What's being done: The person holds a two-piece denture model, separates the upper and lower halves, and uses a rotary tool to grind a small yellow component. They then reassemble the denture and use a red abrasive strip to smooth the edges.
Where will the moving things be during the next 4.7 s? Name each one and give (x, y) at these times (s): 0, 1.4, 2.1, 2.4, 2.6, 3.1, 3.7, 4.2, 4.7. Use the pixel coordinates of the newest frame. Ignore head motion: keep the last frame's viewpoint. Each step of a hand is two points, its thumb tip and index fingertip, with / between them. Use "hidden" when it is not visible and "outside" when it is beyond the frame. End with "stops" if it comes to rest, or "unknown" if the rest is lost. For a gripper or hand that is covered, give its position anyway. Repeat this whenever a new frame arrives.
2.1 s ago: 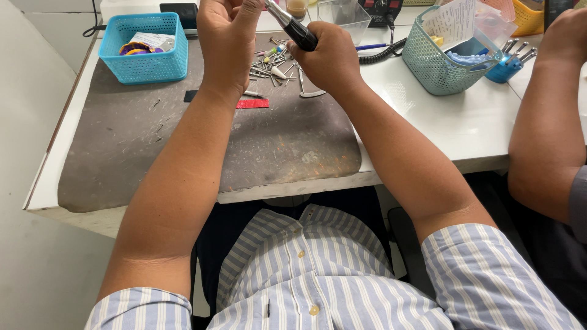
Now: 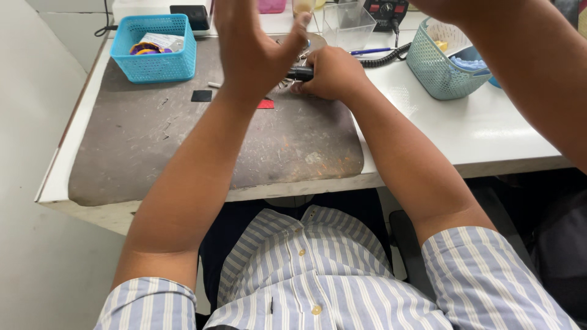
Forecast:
black rotary handpiece: (301, 73) (299, 87) (288, 89) stops
yellow dental cast: (304, 7) (321, 9) (284, 49) (279, 57) (279, 57) (279, 63) (284, 59) (285, 63) (288, 55)
pink dental cast: hidden outside (282, 30) (278, 41) (279, 40) (282, 47) (272, 43) (279, 40) (293, 37)
left hand: (312, 21)/outside (327, 27)/outside (300, 53)/(282, 25) (294, 58)/(280, 36) (292, 57)/(281, 35) (291, 56)/(289, 38) (306, 56)/(271, 49) (296, 46)/(282, 22) (290, 38)/outside
right hand: (293, 93)/(306, 73) (292, 103)/(298, 75) (300, 49)/(302, 3) (295, 56)/(293, 22) (299, 57)/(291, 24) (288, 75)/(284, 24) (285, 76)/(304, 27) (292, 75)/(296, 35) (293, 55)/(295, 28)

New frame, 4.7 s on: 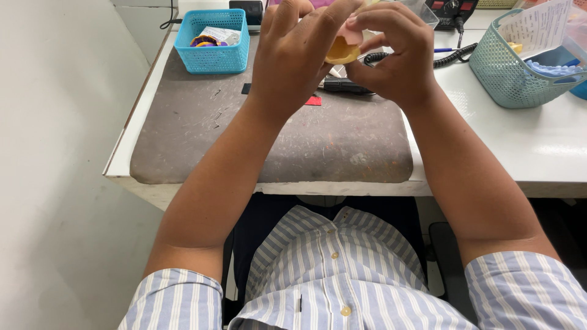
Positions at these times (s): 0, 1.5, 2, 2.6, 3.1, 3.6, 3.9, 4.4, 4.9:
yellow dental cast: (342, 52) (359, 57) (359, 55) (358, 61) (353, 61) (350, 73) (343, 24) stops
pink dental cast: (349, 34) (355, 40) (356, 37) (354, 44) (350, 43) (348, 54) (355, 38) (352, 35) (351, 34)
left hand: (346, 35)/outside (355, 64)/(356, 21) (351, 56)/(346, 27) (354, 59)/(342, 40) (354, 56)/(335, 40) (349, 61)/(350, 51) (308, 34)/(327, 8) (342, 44)/(341, 17) (340, 46)/(339, 21)
right hand: (345, 52)/(352, 25) (363, 66)/(370, 28) (362, 62)/(371, 28) (361, 63)/(369, 33) (358, 65)/(367, 27) (366, 53)/(349, 49) (369, 44)/(361, 22) (359, 44)/(356, 19) (362, 45)/(356, 22)

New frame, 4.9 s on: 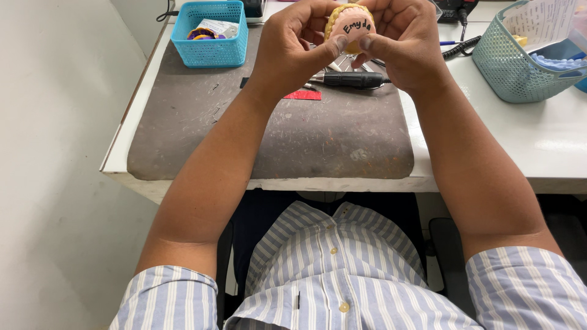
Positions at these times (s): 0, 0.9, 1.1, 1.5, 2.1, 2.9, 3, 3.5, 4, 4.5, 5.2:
yellow dental cast: (343, 13) (346, 22) (348, 32) (349, 27) (349, 27) (341, 14) (341, 13) (348, 16) (343, 14) (341, 13) (325, 42)
pink dental cast: (352, 27) (347, 42) (345, 50) (344, 47) (345, 49) (350, 32) (350, 28) (348, 36) (346, 30) (347, 28) (323, 22)
left hand: (340, 40)/(339, 14) (338, 48)/(340, 10) (336, 49)/(345, 22) (338, 46)/outside (331, 49)/(333, 27) (340, 47)/(334, 8) (344, 42)/(339, 5) (344, 52)/(334, 11) (342, 44)/(335, 16) (339, 51)/(333, 18) (309, 12)/(310, 40)
right hand: (363, 38)/(357, 14) (351, 48)/(358, 10) (347, 46)/(364, 14) (347, 43)/(367, 16) (345, 41)/(379, 1) (349, 45)/(361, 15) (350, 40)/(356, 15) (346, 44)/(360, 13) (349, 48)/(354, 21) (347, 46)/(353, 18) (343, 55)/(352, 13)

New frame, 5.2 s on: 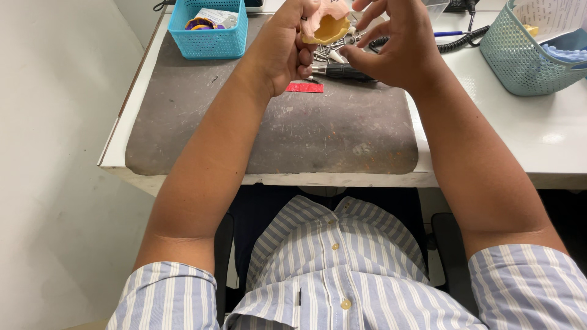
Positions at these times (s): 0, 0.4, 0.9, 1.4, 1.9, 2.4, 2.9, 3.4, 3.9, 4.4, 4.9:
yellow dental cast: (327, 32) (338, 39) (341, 37) (350, 11) (346, 9) (351, 17) (351, 12) (336, 22) (335, 23) (346, 12) (350, 7)
pink dental cast: (326, 11) (335, 20) (340, 19) (352, 31) (349, 29) (352, 37) (351, 32) (334, 42) (333, 42) (349, 29) (352, 26)
left hand: (311, 1)/(312, 30) (323, 11)/(322, 43) (328, 2)/(327, 49) (346, 38)/outside (341, 39)/outside (341, 45)/(332, 3) (339, 39)/outside (342, 41)/(349, 5) (345, 43)/(350, 3) (345, 37)/outside (347, 41)/(335, 0)
right hand: (346, 46)/(356, 2) (335, 47)/(342, 15) (338, 46)/(349, 16) (356, 38)/outside (344, 36)/outside (349, 42)/(367, 3) (353, 40)/outside (341, 44)/outside (344, 44)/(350, 7) (351, 35)/outside (349, 32)/outside

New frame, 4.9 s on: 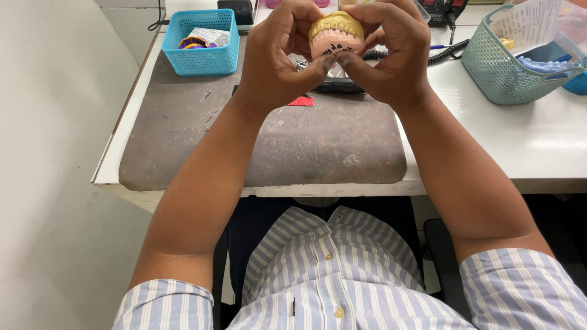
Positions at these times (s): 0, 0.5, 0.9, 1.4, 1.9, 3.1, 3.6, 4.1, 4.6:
yellow dental cast: (336, 25) (324, 19) (320, 27) (304, 26) hidden (287, 72) (302, 90) (295, 77) (301, 84)
pink dental cast: (336, 44) (329, 38) (331, 46) (353, 23) (320, 110) stops
thin red strip: (300, 102) (300, 102) (300, 102) (300, 102) (300, 102) (332, 29) (324, 54) (323, 46) (324, 41)
left hand: (334, 56)/(321, 19) (329, 53)/(314, 12) (303, 22)/(314, 10) (273, 6)/(296, 23) outside/(232, 3) (258, 47)/(287, 39) (297, 77)/(298, 53) (275, 60)/(289, 47) (287, 69)/(292, 40)
right hand: (336, 48)/(349, 14) (336, 51)/(354, 22) (338, 43)/(351, 26) (358, 13)/(363, 12) (331, 95)/(315, 85) (332, 36)/(331, 33) (314, 66)/(307, 56) (321, 54)/(319, 47) (324, 48)/(322, 43)

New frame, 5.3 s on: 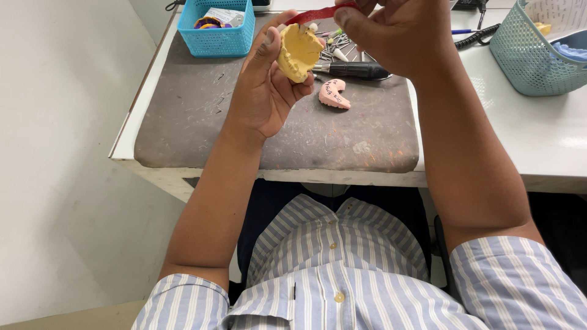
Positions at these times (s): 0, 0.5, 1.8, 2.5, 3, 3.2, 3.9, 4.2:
yellow dental cast: (299, 52) (302, 54) (308, 60) (293, 47) (291, 38) (282, 33) (331, 97) (343, 127)
pink dental cast: (332, 94) (332, 94) (345, 11) (308, 46) (308, 42) (299, 40) (334, 117) (348, 149)
thin red strip: (315, 15) (312, 21) (324, 29) (300, 7) (308, 6) (304, 7) (369, 107) hidden
left hand: (267, 35)/(294, 15) (271, 35)/(292, 24) (296, 48)/(301, 27) (278, 43)/(264, 0) (287, 47)/(288, 23) (312, 58)/(284, 21) (336, 128)/(338, 74) (348, 159)/(351, 100)
right hand: (344, 14)/(346, 6) (343, 25)/(349, 18) (352, 37)/outside (307, 79)/(311, 19) (305, 84)/(315, 29) (293, 57)/(302, 23) (338, 120)/(348, 65) (355, 146)/(374, 93)

